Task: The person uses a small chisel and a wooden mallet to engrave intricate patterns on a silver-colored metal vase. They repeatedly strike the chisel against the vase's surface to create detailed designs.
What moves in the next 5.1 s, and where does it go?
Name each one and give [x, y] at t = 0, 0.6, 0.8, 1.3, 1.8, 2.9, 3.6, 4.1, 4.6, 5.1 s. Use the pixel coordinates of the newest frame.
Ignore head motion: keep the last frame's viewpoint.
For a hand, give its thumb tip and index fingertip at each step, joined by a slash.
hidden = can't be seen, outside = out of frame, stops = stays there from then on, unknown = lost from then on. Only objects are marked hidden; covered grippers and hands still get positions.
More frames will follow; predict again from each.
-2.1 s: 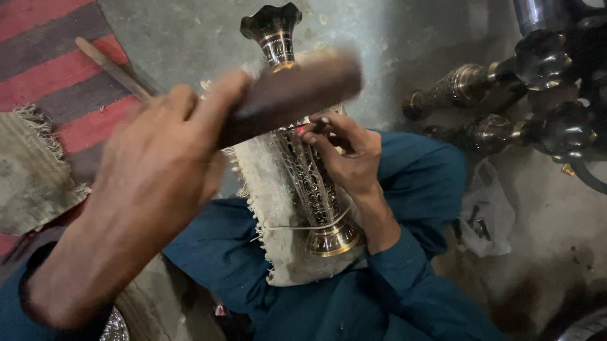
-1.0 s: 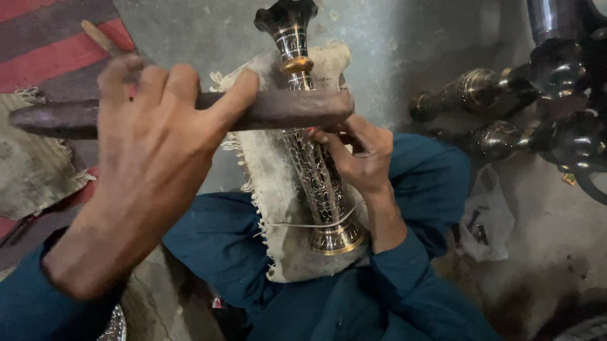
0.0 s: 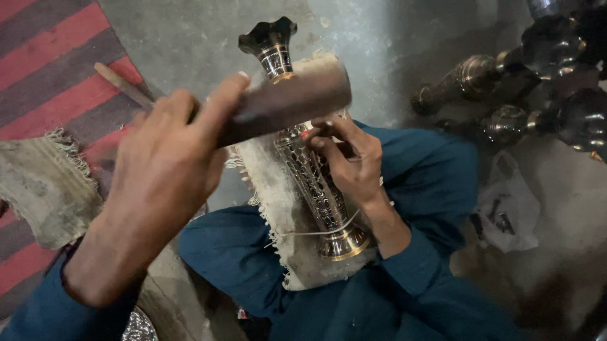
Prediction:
dark wooden mallet stick: [228, 121] [230, 178] [243, 167] [228, 145] [202, 157] [191, 147] [188, 140] [189, 196] [213, 225] [247, 230]
small metal chisel: [318, 131] [318, 138] [317, 141] [315, 145] [311, 153] [308, 151] [314, 151] [414, 113] [449, 105] [450, 112]
left hand: [214, 138]/[238, 80] [263, 191]/[239, 156] [252, 191]/[230, 151] [222, 176]/[223, 111] [206, 149]/[234, 111] [201, 132]/[231, 105] [205, 129]/[239, 94] [241, 206]/[221, 170] [262, 214]/[240, 199] [255, 219]/[236, 212]
right hand: [318, 137]/[314, 122] [320, 146]/[317, 126] [316, 145]/[314, 127] [312, 148]/[315, 132] [313, 150]/[315, 133] [311, 150]/[308, 137] [315, 151]/[312, 136] [416, 110]/[414, 98] [446, 108]/[452, 92] [442, 104]/[438, 95]

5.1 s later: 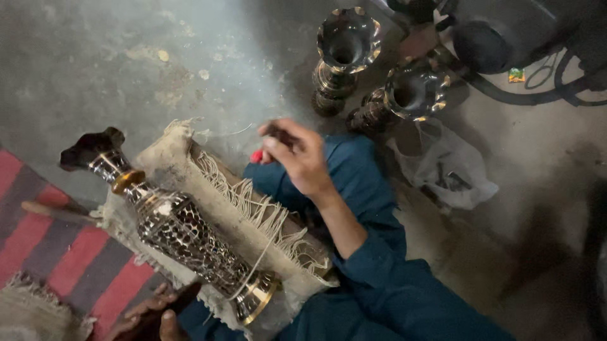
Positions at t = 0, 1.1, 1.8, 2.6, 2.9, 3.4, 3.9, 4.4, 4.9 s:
dark wooden mallet stick: [156, 320] outside [139, 298] [58, 303] [53, 287] [49, 291] [38, 298] [22, 294] [26, 284]
small metal chisel: [275, 138] [284, 180] [160, 231] [158, 230] [155, 232] [149, 234] [149, 244] [158, 232] [157, 223]
left hand: [165, 305]/[136, 309] [175, 311]/[144, 325] [173, 305]/[147, 296] [70, 324]/[31, 278] [51, 301]/[34, 264] [42, 304]/[33, 262] [54, 295]/[38, 257] [46, 282]/[44, 247] [41, 295]/[2, 252]
right hand: [262, 136]/[255, 129] [273, 182]/[281, 175] [166, 243]/[150, 226] [166, 236]/[147, 225] [161, 238]/[144, 231] [158, 240]/[141, 229] [157, 241]/[136, 230] [165, 236]/[152, 229] [160, 232]/[145, 216]

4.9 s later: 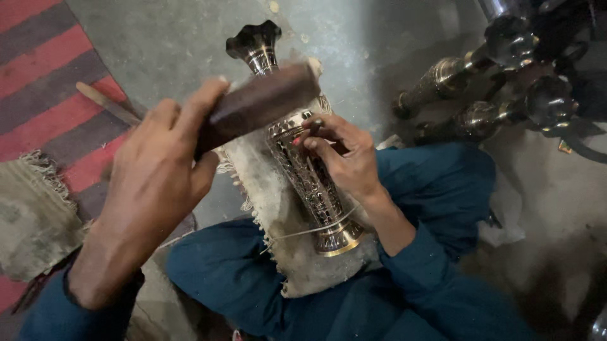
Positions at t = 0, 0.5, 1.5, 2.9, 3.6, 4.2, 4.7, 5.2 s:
dark wooden mallet stick: [213, 127] [187, 148] [219, 151] [213, 127] [198, 144] [228, 154] [229, 142] [206, 146]
small metal chisel: [310, 131] [312, 128] [304, 146] [304, 143] [299, 135] [310, 147] [308, 147] [307, 152]
left hand: [211, 146]/[221, 83] [195, 164]/[207, 113] [221, 163]/[233, 109] [211, 140]/[228, 94] [195, 149]/[224, 107] [232, 186]/[214, 144] [222, 162]/[250, 106] [211, 138]/[246, 109]
right hand: [307, 141]/[304, 120] [310, 139]/[304, 122] [305, 153]/[302, 139] [306, 152]/[301, 132] [303, 146]/[298, 133] [311, 157]/[309, 136] [311, 155]/[307, 136] [309, 157]/[306, 142]

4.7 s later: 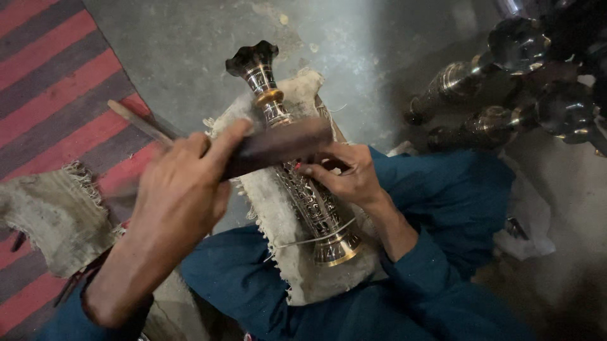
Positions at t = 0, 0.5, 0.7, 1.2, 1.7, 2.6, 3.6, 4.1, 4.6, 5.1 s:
dark wooden mallet stick: [223, 161] [202, 166] [196, 163] [215, 154] [198, 156] [202, 165] [219, 163] [217, 167] [223, 167] [214, 156]
left hand: [218, 179]/[241, 127] [208, 158]/[238, 130] [207, 154]/[234, 126] [218, 169]/[227, 121] [205, 150]/[233, 127] [203, 165]/[227, 126] [220, 188]/[225, 138] [216, 174]/[239, 135] [222, 164]/[248, 135] [224, 164]/[244, 125]

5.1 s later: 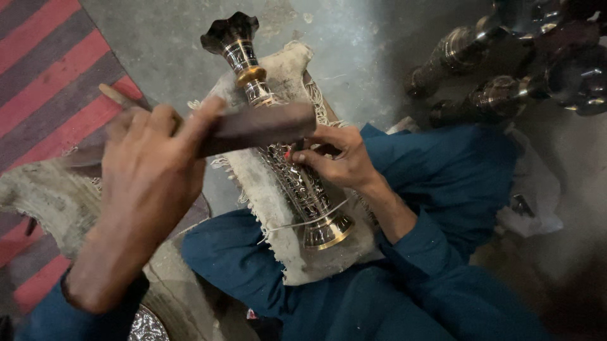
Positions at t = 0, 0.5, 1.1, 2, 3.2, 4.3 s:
dark wooden mallet stick: [188, 138] [187, 139] [203, 136] [196, 155] [185, 148] [222, 128]
small metal chisel: [296, 147] [297, 147] [294, 138] [318, 138] [305, 154] [305, 151]
left hand: [200, 146]/[217, 104] [195, 138]/[222, 107] [204, 165]/[208, 99] [218, 177]/[188, 142] [195, 146]/[238, 111] [212, 156]/[228, 100]
right hand: [298, 156]/[292, 141] [299, 155]/[289, 137] [298, 149]/[288, 131] [319, 143]/[317, 130] [305, 159]/[304, 140] [309, 157]/[304, 144]

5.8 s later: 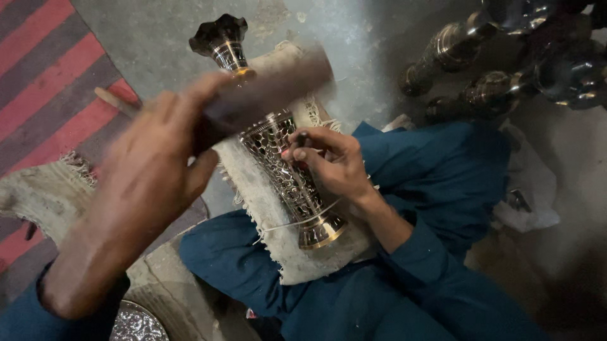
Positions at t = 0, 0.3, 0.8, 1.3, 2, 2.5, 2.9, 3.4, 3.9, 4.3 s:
dark wooden mallet stick: [213, 116] [189, 134] [213, 160] [176, 158] [197, 149] [192, 143] [197, 136] [211, 135] [177, 125] [182, 134]
small metal chisel: [297, 145] [316, 133] [308, 159] [302, 164] [301, 161] [302, 160] [303, 160] [304, 161] [306, 155] [325, 138]
left hand: [210, 144]/[218, 81] [185, 163]/[189, 109] [221, 182]/[226, 121] [208, 157]/[243, 112] [202, 142]/[243, 104] [206, 135]/[242, 104] [203, 130]/[244, 102] [205, 129]/[239, 103] [210, 126]/[251, 89] [182, 139]/[212, 99]
right hand: [299, 154]/[293, 141] [315, 138]/[310, 125] [307, 165]/[307, 150] [303, 169]/[306, 153] [301, 168]/[302, 151] [303, 166]/[305, 152] [308, 164]/[306, 149] [308, 162]/[304, 152] [309, 159]/[305, 147] [328, 135]/[323, 130]

